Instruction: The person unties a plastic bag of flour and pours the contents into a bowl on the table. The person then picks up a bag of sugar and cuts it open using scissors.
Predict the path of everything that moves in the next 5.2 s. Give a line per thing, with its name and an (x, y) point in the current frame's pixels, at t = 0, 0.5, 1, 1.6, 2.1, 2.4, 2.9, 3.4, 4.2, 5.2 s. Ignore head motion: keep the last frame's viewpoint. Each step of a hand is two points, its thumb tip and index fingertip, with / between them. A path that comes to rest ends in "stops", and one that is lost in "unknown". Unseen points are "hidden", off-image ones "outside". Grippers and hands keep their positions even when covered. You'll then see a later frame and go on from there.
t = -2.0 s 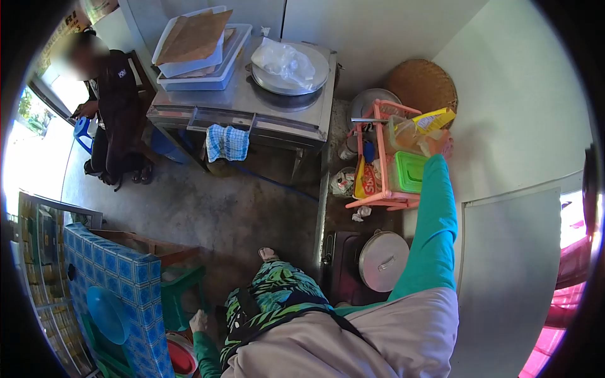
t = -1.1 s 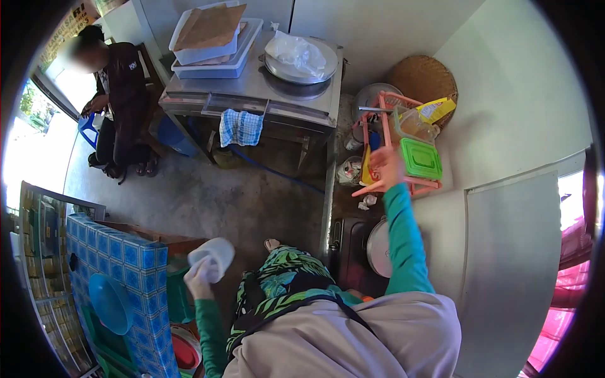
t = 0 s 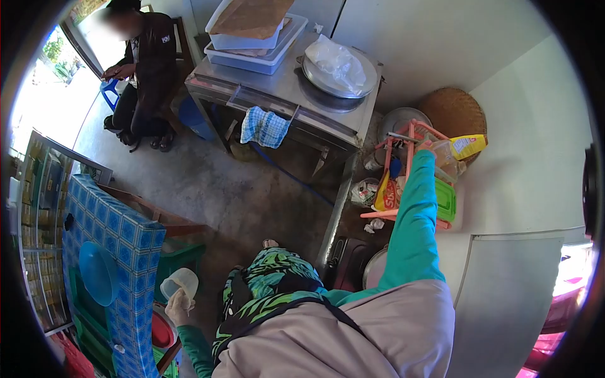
small clear plastic measuring cup: (180, 284) (167, 293) (149, 341) outside outside outside outside stops
yellow SunCo oil pouch in a clear tub: (456, 152) (443, 133) (169, 231) (112, 365) (107, 370) (101, 367) stops
left hand: (178, 294)/(181, 290) (163, 303)/(163, 296) (152, 351)/(150, 346) outside outside outside outside outside outside outside
right hand: (419, 143)/(427, 147) (415, 153)/(424, 146) (238, 242)/(227, 234) (128, 352)/(129, 351) (121, 362)/(123, 361) (115, 360)/(117, 360) outside outside outside outside

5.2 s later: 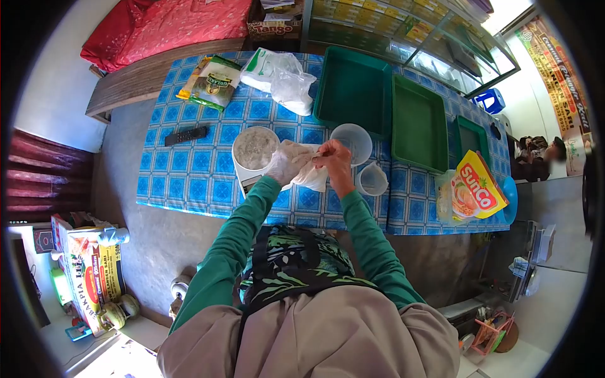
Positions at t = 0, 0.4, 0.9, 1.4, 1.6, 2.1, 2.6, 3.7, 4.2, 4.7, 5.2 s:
knotted plastic bag of flour: (306, 167) (306, 173) (305, 173) (306, 177) (308, 177) (305, 177) (310, 176) (312, 171) (316, 176) (317, 176) (309, 174)
left hand: (309, 159)/(309, 153) (305, 157)/(302, 154) (303, 154)/(300, 151) (299, 152)/(300, 151) (303, 152)/(304, 150) (300, 148)/(300, 148) (304, 153)/(306, 149) (302, 156)/(300, 155) (307, 159)/(301, 159) (308, 158)/(305, 159) (303, 155)/(302, 150)
right hand: (314, 160)/(321, 153) (312, 154)/(310, 153) (309, 150)/(312, 151) (311, 159)/(312, 158) (313, 160)/(314, 155) (304, 160)/(308, 151) (314, 149)/(319, 149) (314, 153)/(315, 157) (310, 157)/(318, 155) (314, 156)/(319, 157) (309, 151)/(311, 145)

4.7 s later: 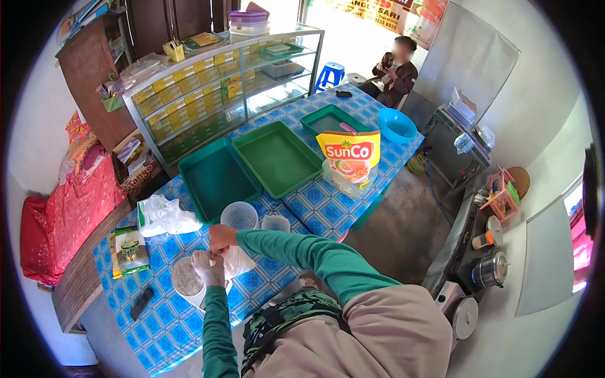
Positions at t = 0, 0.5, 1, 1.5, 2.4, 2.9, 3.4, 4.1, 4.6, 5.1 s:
knotted plastic bag of flour: (236, 261) (232, 264) (234, 265) (225, 263) stops

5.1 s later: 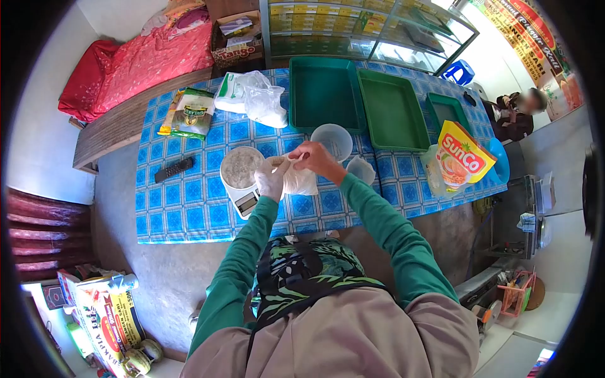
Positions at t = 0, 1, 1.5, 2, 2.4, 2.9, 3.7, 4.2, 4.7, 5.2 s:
left hand: (288, 162)/(283, 158) (288, 166)/(283, 167) (272, 159)/(272, 155) (285, 169)/(282, 167) (282, 168)/(277, 167) (281, 170)/(280, 169) (280, 168)/(276, 169) (281, 168)/(277, 167) (276, 171)/(273, 170) (280, 172)/(279, 170)
right hand: (294, 164)/(294, 158) (298, 168)/(295, 164) (299, 163)/(303, 162) (295, 166)/(296, 165) (295, 169)/(293, 166) (288, 173)/(290, 170) (290, 160)/(289, 159) (283, 165)/(285, 164) (280, 166)/(286, 163) (288, 161)/(290, 166)

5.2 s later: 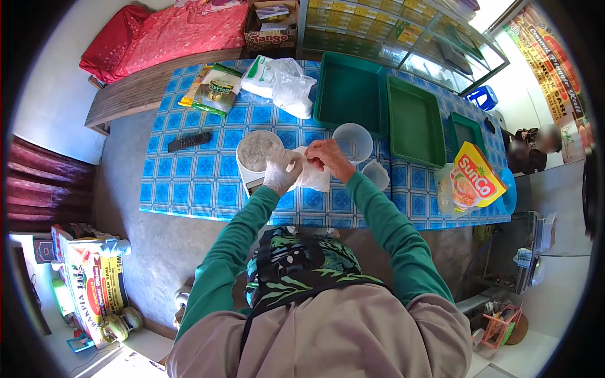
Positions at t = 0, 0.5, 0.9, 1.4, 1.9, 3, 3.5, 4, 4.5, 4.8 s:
left hand: (299, 161)/(299, 159) (303, 155)/(300, 158) (304, 159)/(300, 158) (304, 159)/(301, 156) (301, 159)/(297, 159) (300, 159)/(300, 150) (305, 162)/(299, 130) (300, 158)/(292, 134) (300, 159)/(300, 143) (297, 158)/(297, 143)

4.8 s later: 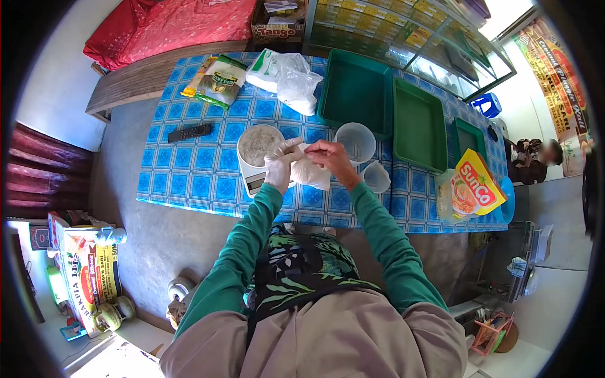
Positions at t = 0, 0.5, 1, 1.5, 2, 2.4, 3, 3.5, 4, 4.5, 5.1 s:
left hand: (299, 156)/(300, 140) (294, 153)/(296, 144) (300, 158)/(301, 154) (301, 156)/(299, 154) (299, 155)/(300, 152) (304, 158)/(305, 152) (302, 153)/(307, 137) (302, 153)/(303, 132) (301, 158)/(295, 138) (304, 161)/(303, 135) (299, 157)/(300, 131)

